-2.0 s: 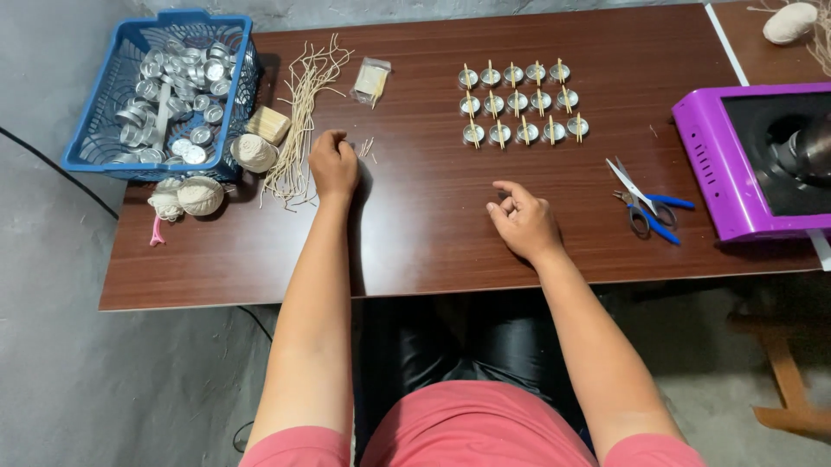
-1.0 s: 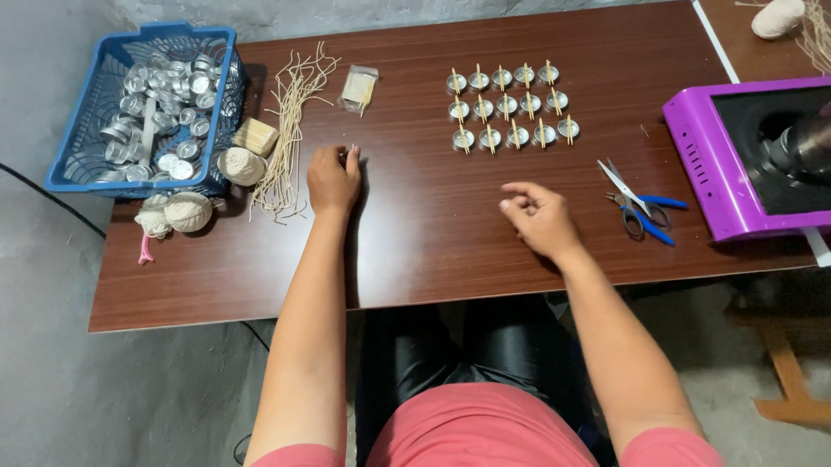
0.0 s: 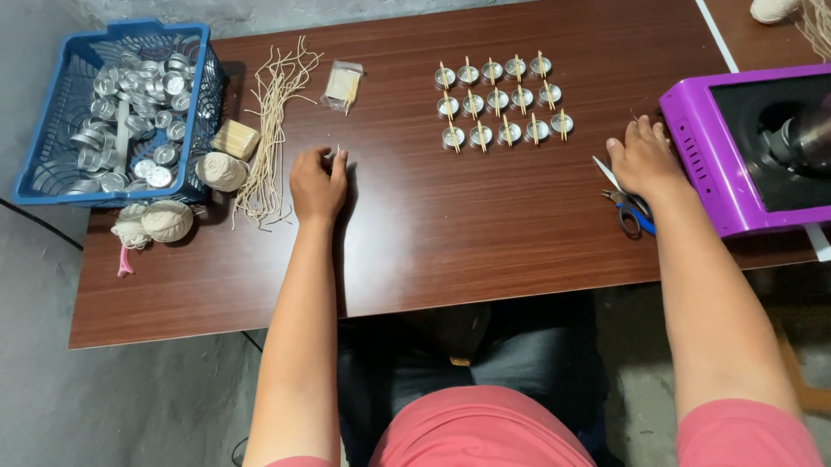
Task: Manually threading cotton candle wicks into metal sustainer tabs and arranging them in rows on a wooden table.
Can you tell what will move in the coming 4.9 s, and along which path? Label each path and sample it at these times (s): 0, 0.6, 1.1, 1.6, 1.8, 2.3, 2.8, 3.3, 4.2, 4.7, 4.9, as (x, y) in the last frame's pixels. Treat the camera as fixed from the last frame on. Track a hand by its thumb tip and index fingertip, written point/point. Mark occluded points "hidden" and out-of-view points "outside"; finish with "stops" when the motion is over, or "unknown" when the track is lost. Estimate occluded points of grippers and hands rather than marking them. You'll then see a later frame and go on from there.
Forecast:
left hand: (341, 154)/(330, 151) (341, 156)/(331, 152) (341, 157)/(332, 153) (341, 157)/(332, 152) (341, 156)/(332, 152) (341, 156)/(332, 153) (340, 159)/(330, 152) (340, 160)/(334, 165) (334, 161)/(313, 141) (151, 137)/(148, 115) (167, 158)/(168, 138)
right hand: (613, 138)/(635, 120) (595, 148)/(613, 129) (642, 141)/(633, 114) (632, 159)/(617, 125) (613, 161)/(606, 128) (623, 153)/(626, 117) (610, 150)/(608, 108) (429, 243)/(416, 230) (394, 223)/(388, 212) (395, 216)/(388, 212) (395, 216)/(389, 214)

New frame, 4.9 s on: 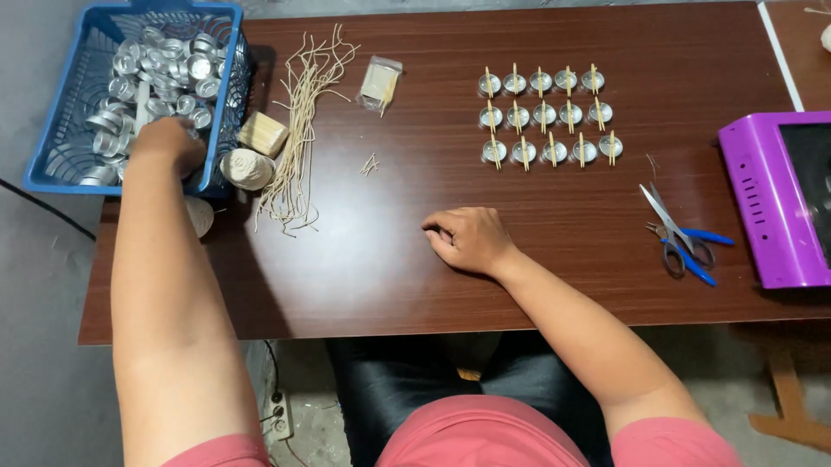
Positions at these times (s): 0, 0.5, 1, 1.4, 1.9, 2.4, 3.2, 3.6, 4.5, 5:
left hand: (193, 148)/(193, 125) (182, 158)/(204, 141) (209, 151)/(206, 153) (195, 145)/(207, 147) (179, 168)/(168, 170) (165, 123)/(148, 127) (166, 134)/(166, 121) (165, 114)/(171, 116) (172, 100)/(200, 106) (169, 129)/(176, 106)

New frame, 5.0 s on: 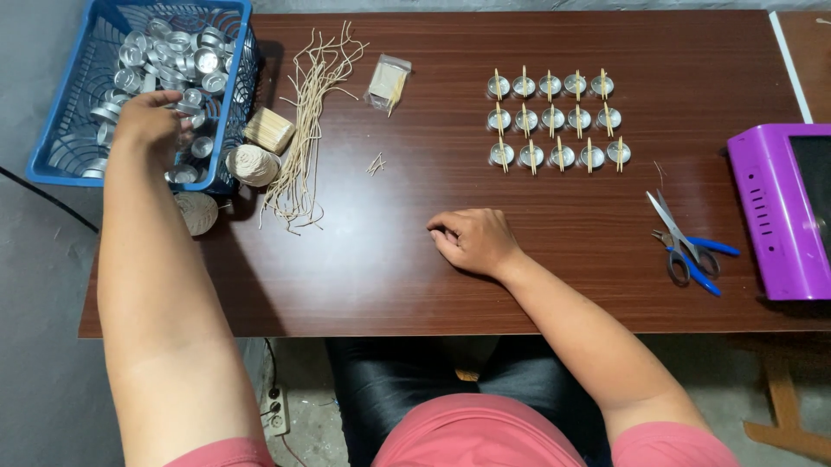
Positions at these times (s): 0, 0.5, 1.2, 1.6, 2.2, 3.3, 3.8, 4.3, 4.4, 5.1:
small aluminium tealight cup: hidden hidden hidden hidden hidden hidden hidden (199, 48) (227, 63) (455, 206)
left hand: (172, 122)/(180, 99) (169, 136)/(145, 103) (201, 130)/(186, 127) (203, 132)/(195, 131) (166, 78)/(165, 80) (215, 96)/(214, 70) (209, 87)/(228, 85) (188, 48)/(181, 47) (221, 63)/(210, 56) (430, 183)/(437, 178)
right hand: (438, 231)/(430, 228) (437, 232)/(431, 230) (437, 232)/(431, 229) (440, 233)/(434, 230) (439, 233)/(433, 231) (439, 229)/(434, 227) (439, 230)/(432, 228) (439, 230)/(433, 228) (439, 232)/(434, 228) (462, 205)/(458, 191)

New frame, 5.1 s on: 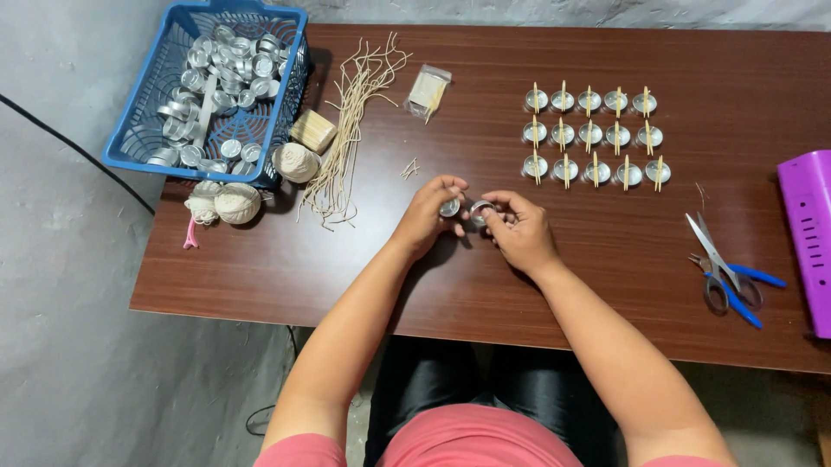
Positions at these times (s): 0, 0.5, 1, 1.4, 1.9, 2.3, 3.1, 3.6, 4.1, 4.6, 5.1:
small aluminium tealight cup: (449, 208) (456, 209) (463, 211) (462, 205) (468, 210) (472, 214) (465, 215) (466, 215) (467, 214) (466, 212) (460, 210)
left hand: (459, 189)/(466, 185) (459, 198)/(475, 184) (459, 226)/(478, 185) (463, 213)/(475, 181) (467, 215)/(475, 209) (472, 232)/(474, 202) (467, 233)/(469, 186) (472, 238)/(475, 191) (465, 233)/(468, 181) (466, 231)/(471, 184) (425, 194)/(417, 165)
right hand: (489, 212)/(485, 198) (476, 220)/(470, 202) (475, 220)/(472, 205) (488, 205)/(487, 194) (493, 204)/(491, 191) (494, 203)/(491, 188) (482, 213)/(473, 199) (482, 207)/(478, 199) (475, 221)/(479, 196) stops

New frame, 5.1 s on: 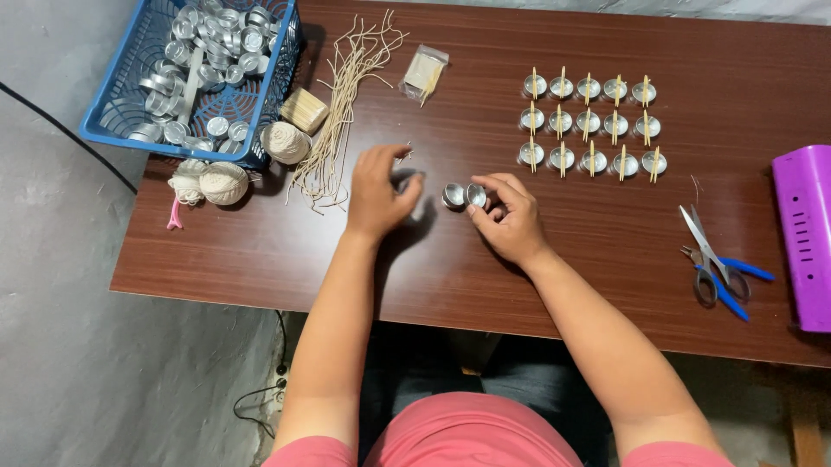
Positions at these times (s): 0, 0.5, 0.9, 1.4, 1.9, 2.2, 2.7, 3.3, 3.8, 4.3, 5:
small aluminium tealight cup: (476, 196) (474, 197) (474, 197) (488, 205) stops
short cotton wick piece: hidden hidden hidden hidden (472, 199) (484, 189) (494, 178) (492, 175) (492, 175) (493, 175) (522, 165)
split wooden wick-holder stick: hidden hidden hidden hidden hidden hidden hidden hidden (416, 96) (409, 101) (500, 168)
left hand: (419, 178)/(411, 148) (399, 156)/(394, 156) (391, 146)/(385, 151) (399, 154)/(400, 143) (468, 201)/(470, 192) (453, 185)/(456, 179) (420, 107)/(416, 103) (425, 101)/(422, 98) (400, 93)/(396, 98) (397, 104)/(398, 98) (497, 182)/(502, 173)
right hand: (473, 207)/(475, 180) (470, 208)/(473, 180) (471, 208)/(473, 180) (483, 215)/(486, 192) (477, 204)/(476, 200) (489, 187)/(488, 189) (497, 178)/(496, 181) (497, 176)/(496, 178) (496, 174)/(496, 176) (499, 174)/(497, 176) (533, 164)/(522, 166)

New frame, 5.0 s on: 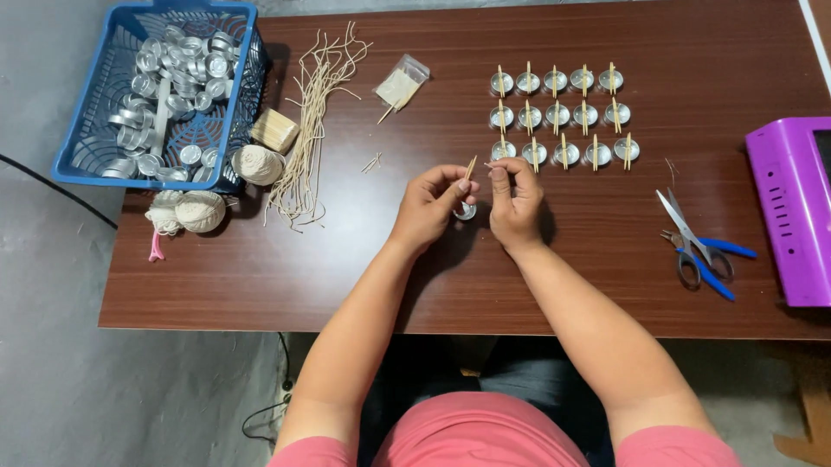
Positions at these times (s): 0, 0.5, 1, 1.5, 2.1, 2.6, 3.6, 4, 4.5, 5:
short cotton wick piece: (490, 165) (484, 178) hidden hidden hidden (475, 206) (475, 202) (481, 184) (480, 187) (482, 195)
split wooden wick-holder stick: (470, 170) (479, 191) (475, 187) (475, 186) (478, 187) (480, 194) (478, 190) (478, 191) (477, 193) (481, 198)
left hand: (468, 184)/(473, 174) (478, 203)/(483, 193) (473, 198)/(473, 193) (471, 199)/(466, 194) (470, 196)/(469, 192) (471, 201)/(471, 197) (475, 199)/(477, 199) (474, 199)/(478, 199) (477, 199)/(479, 198) (478, 202)/(484, 203)
right hand: (500, 163)/(491, 166) (494, 175)/(486, 177) (478, 186)/(476, 191) (472, 192)/(473, 197) (475, 189)/(470, 187) (474, 194)/(471, 190) (476, 187)/(471, 190) (481, 181)/(480, 172) (480, 181)/(479, 180) (485, 185)/(486, 188)

